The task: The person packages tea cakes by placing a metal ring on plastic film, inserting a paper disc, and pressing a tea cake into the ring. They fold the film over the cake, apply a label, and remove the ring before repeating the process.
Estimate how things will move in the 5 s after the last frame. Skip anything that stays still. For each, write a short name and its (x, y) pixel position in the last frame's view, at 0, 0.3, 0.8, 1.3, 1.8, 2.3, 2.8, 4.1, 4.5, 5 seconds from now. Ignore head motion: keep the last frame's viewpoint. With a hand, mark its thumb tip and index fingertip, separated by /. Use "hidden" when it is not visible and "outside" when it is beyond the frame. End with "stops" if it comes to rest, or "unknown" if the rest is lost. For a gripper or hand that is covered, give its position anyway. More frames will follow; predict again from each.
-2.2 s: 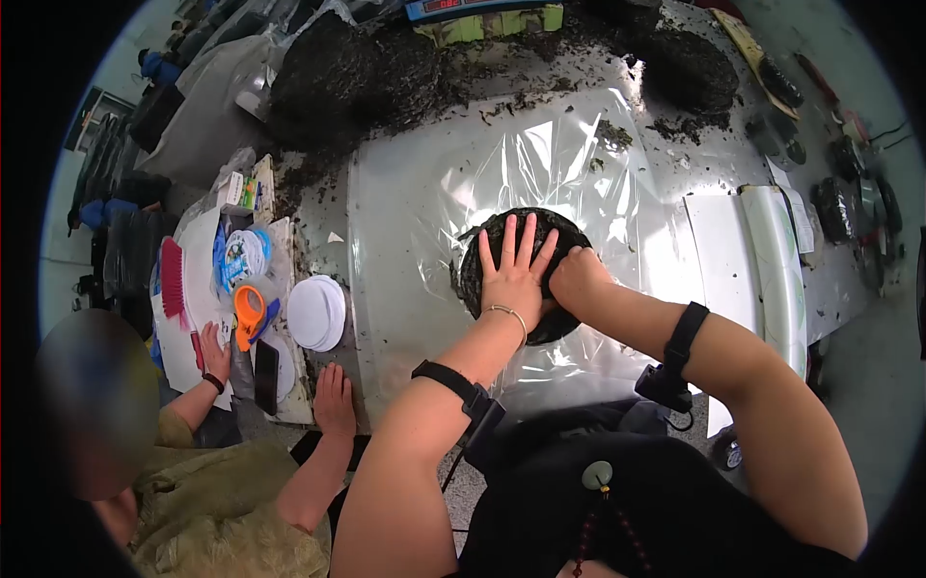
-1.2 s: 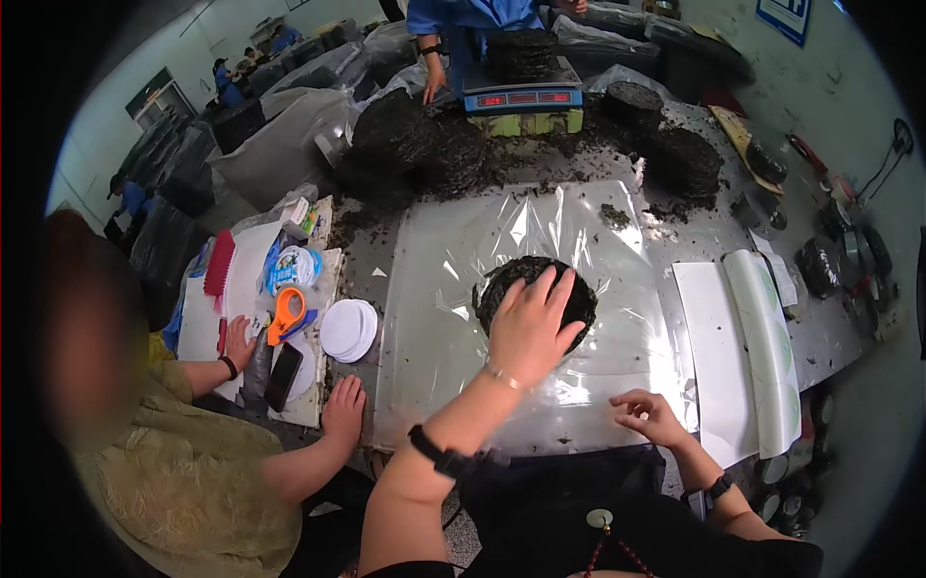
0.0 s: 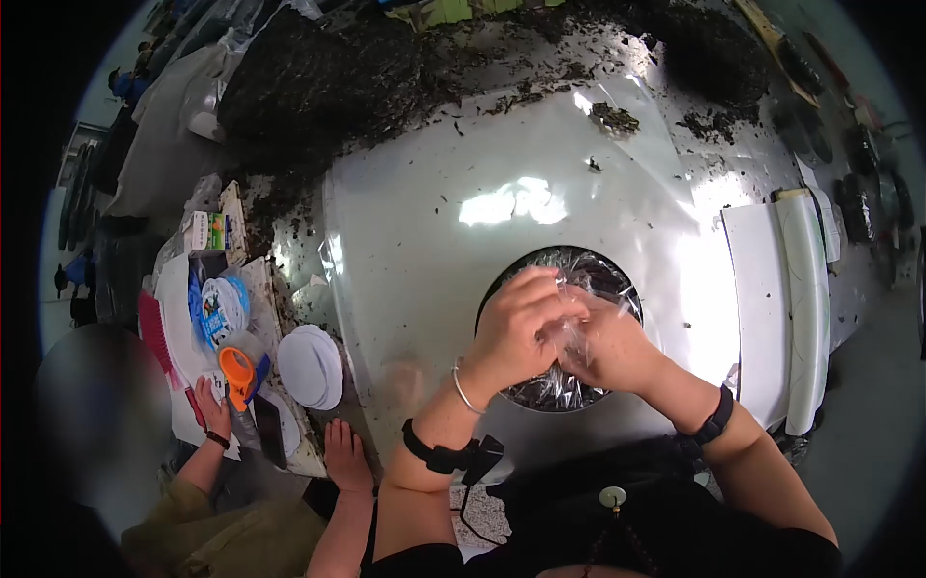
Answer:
metal ring mold: (558, 329) (558, 329) (558, 329) (558, 329) (558, 329) (558, 329) (558, 329) (558, 329) (588, 341) (619, 332)
clear plastic film sheet: (567, 321) (558, 322) (549, 338) (559, 337) stops
round green and white label: hidden hidden hidden hidden (819, 401) (813, 388) (877, 397) (538, 310) (591, 281) (591, 281)
left hand: (563, 326)/(576, 310) (552, 339)/(564, 313) (561, 360)/(572, 302) (574, 365)/(589, 312) (573, 368)/(581, 308) (586, 370)/(576, 300) (592, 372)/(570, 305) (422, 399)/(406, 363) (525, 372)/(552, 317) (565, 343)/(596, 297)
right hand: (557, 349)/(551, 326) (563, 328)/(567, 273) (592, 342)/(570, 293) (629, 406)/(623, 374) (772, 439)/(782, 431) (796, 407)/(803, 398) (878, 417)/(874, 403) (492, 384)/(460, 329) (541, 429)/(508, 392) (582, 414)/(569, 370)

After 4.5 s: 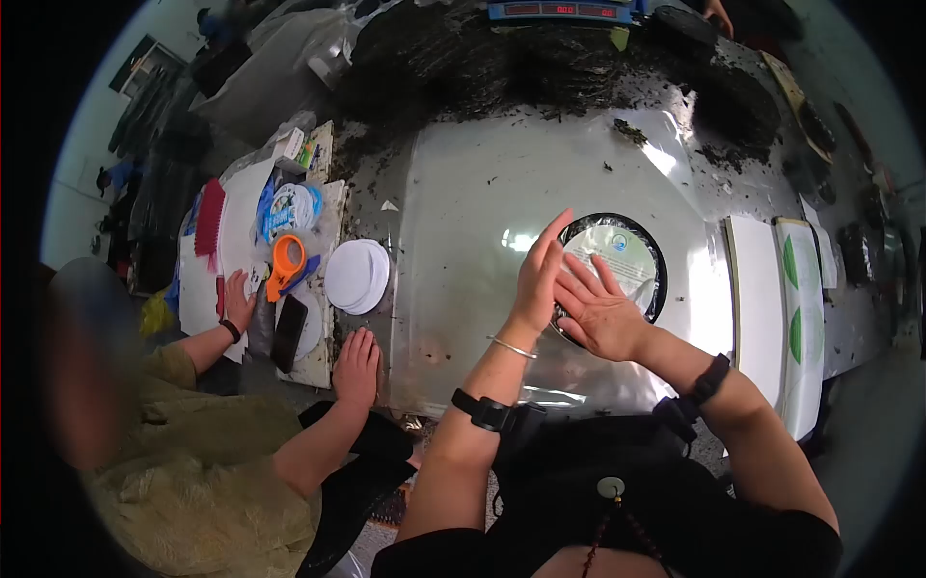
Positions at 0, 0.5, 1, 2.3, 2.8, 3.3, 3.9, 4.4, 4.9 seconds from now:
metal ring mold: (605, 280) (629, 288) (727, 444) (816, 292) (789, 283) (785, 291) (577, 236) stops
dark round tea cake: (605, 280) (605, 280) (642, 286) hidden hidden hidden hidden hidden hidden
clear plastic film sheet: (605, 280) (605, 280) (641, 289) hidden hidden hidden hidden hidden hidden
round green and white label: (608, 272) (608, 272) (624, 261) hidden hidden hidden hidden hidden hidden
clear plastic film sheet: hidden hidden hidden (618, 300) (596, 295) (603, 298) (562, 262) (568, 251) (568, 251)
left hand: (559, 246)/(582, 225) (590, 234)/(615, 230) (621, 290)/(581, 275) (666, 331)/(667, 340) (695, 345)/(686, 347) (645, 264)/(655, 265) (689, 329)/(702, 320) (518, 265)/(484, 223) (402, 232)/(371, 213)
right hand: (559, 326)/(538, 284) (593, 329)/(588, 285) (704, 450)/(667, 466) (808, 310)/(826, 291) (794, 310)/(804, 292) (755, 355)/(772, 341) (617, 417)/(597, 409) (628, 173)/(628, 153) (613, 114)/(616, 81)

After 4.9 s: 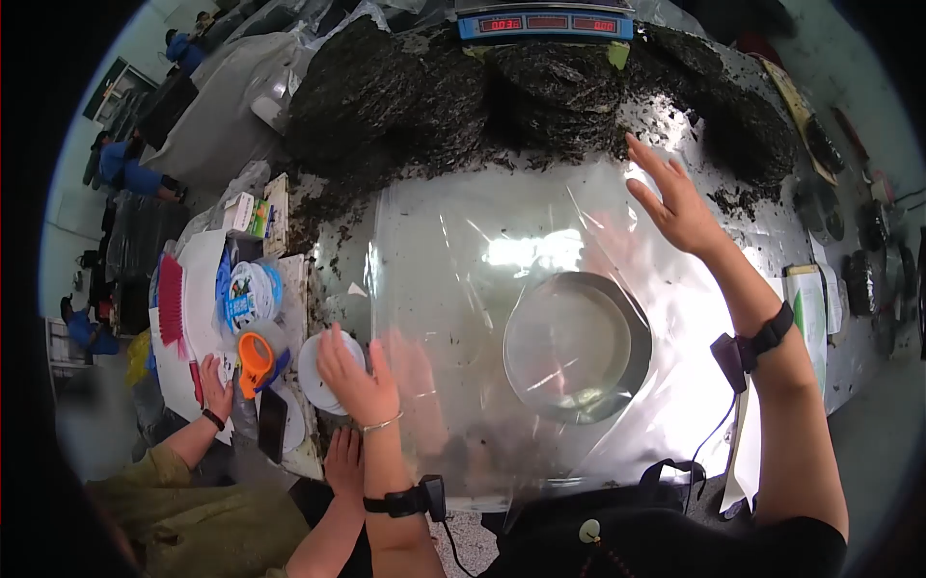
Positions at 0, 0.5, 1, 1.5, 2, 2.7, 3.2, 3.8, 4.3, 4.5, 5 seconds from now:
white paper disc: (330, 371) (324, 376) (276, 380) (585, 347) hidden hidden hidden hidden hidden hidden hidden
dark round tea cake: (558, 79) (546, 83) (559, 74) (658, 218) (584, 352) (574, 343) (579, 348) (579, 355) (579, 355) hidden hidden
dark round tea cake: hidden hidden hidden hidden (578, 106) (578, 106) (578, 106) (554, 86) (616, 185) (588, 379) (589, 386)
left hand: (373, 343)/(334, 324) (326, 376)/(329, 394) (275, 404)/(272, 395) (603, 385)/(605, 354) (581, 416)/(545, 301) (567, 394)/(541, 297) (559, 328)/(542, 273) (554, 328)/(544, 280) (407, 339)/(429, 286) (475, 408)/(478, 358) (574, 427)/(565, 302)
right hand: (628, 187)/(631, 136) (562, 128)/(544, 69) (589, 106)/(557, 66) (708, 288)/(670, 259) (615, 415)/(597, 316) (594, 392)/(568, 308) (582, 258)/(570, 275) (557, 141)/(547, 90) (640, 275)/(620, 194) (610, 406)/(573, 383) (609, 445)/(592, 359)

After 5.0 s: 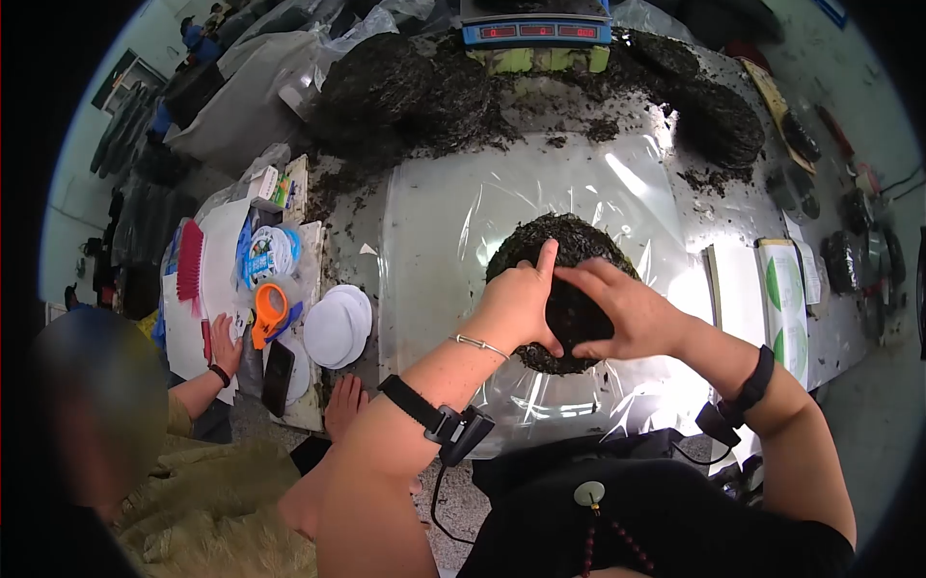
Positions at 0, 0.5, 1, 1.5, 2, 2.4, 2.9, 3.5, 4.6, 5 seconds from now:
left hand: (555, 351)/(544, 240) (555, 348)/(541, 260) (514, 260)/(500, 242) (535, 262)/(529, 264) (595, 317)/(589, 262) (593, 316)/(585, 258) (595, 303)/(581, 249) (558, 391)/(490, 350) (565, 288)/(575, 272) (579, 313)/(565, 248)
right hand: (585, 356)/(564, 272) (584, 332)/(561, 267) (565, 242)/(557, 212) (551, 253)/(546, 244) (607, 292)/(612, 285) (649, 181)/(661, 184) (656, 382)/(646, 398) (586, 303)/(630, 230) (576, 277)/(579, 237) (578, 282)/(572, 224)

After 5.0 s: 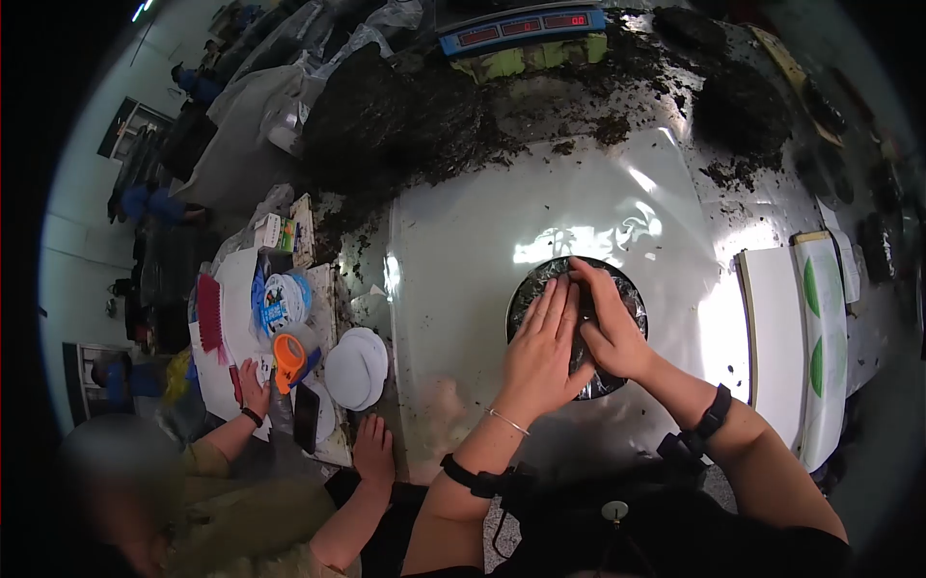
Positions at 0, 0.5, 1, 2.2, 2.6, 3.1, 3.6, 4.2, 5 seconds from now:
metal ring mold: (576, 328) (576, 328) (576, 328) (576, 328) (576, 328) (576, 328) (565, 357) (714, 485) (754, 525)
round green and white label: hidden (836, 369) (836, 369) (896, 394) (579, 329) (560, 342) (586, 355) (586, 355) hidden
left hand: (593, 357)/(571, 288) (595, 350)/(577, 295) (592, 345)/(600, 298) (615, 364)/(597, 296) (594, 343)/(583, 308) (563, 426)/(548, 376) (495, 324)/(510, 306) (623, 427)/(536, 385) (706, 443)/(694, 434)
right hand: (590, 324)/(577, 260) (624, 326)/(618, 299) (599, 351)/(602, 317) (901, 406)/(898, 391) (592, 396)/(600, 326) (535, 357)/(520, 307) (577, 465)/(543, 433) (709, 470)/(657, 458) (789, 521)/(750, 497)

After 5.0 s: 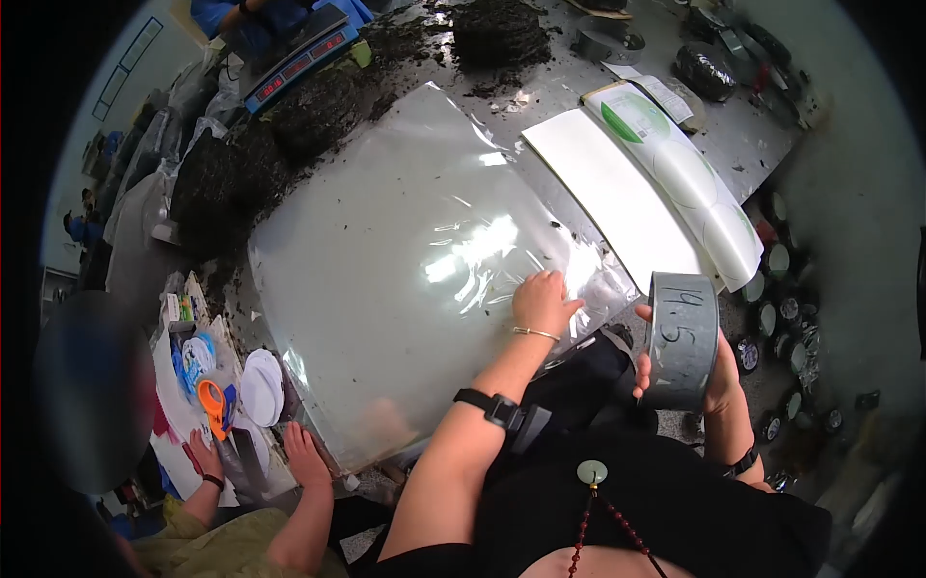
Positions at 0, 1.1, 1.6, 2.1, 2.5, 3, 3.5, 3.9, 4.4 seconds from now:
metal ring mold: (680, 341) (692, 278) (457, 260) (382, 268) stops
clear plastic film sheet: (441, 275) (442, 281) (399, 274) (410, 275) stops
white paper disc: hidden hidden hidden (245, 388) (245, 388) (238, 393) (249, 388) (198, 376) hidden
dark round tea cake: hidden hidden hidden (317, 112) (317, 112) (317, 112) (317, 112) (323, 111) (296, 102)
left hand: (580, 302)/(558, 298) (575, 289)/(561, 296) (308, 218)/(311, 218) (474, 318)/(481, 314) (436, 447)/(398, 438) (263, 395)/(253, 398) (262, 396)/(271, 408) (212, 405)/(208, 402) (271, 348)/(252, 323)
right hand: (715, 308)/(640, 311) (745, 268)/(716, 252) (465, 341)/(443, 324) (449, 333)/(456, 342) (534, 316)/(511, 282) (502, 207)/(500, 188) (311, 129)/(285, 102) (327, 126)/(301, 107) (337, 102)/(279, 89)

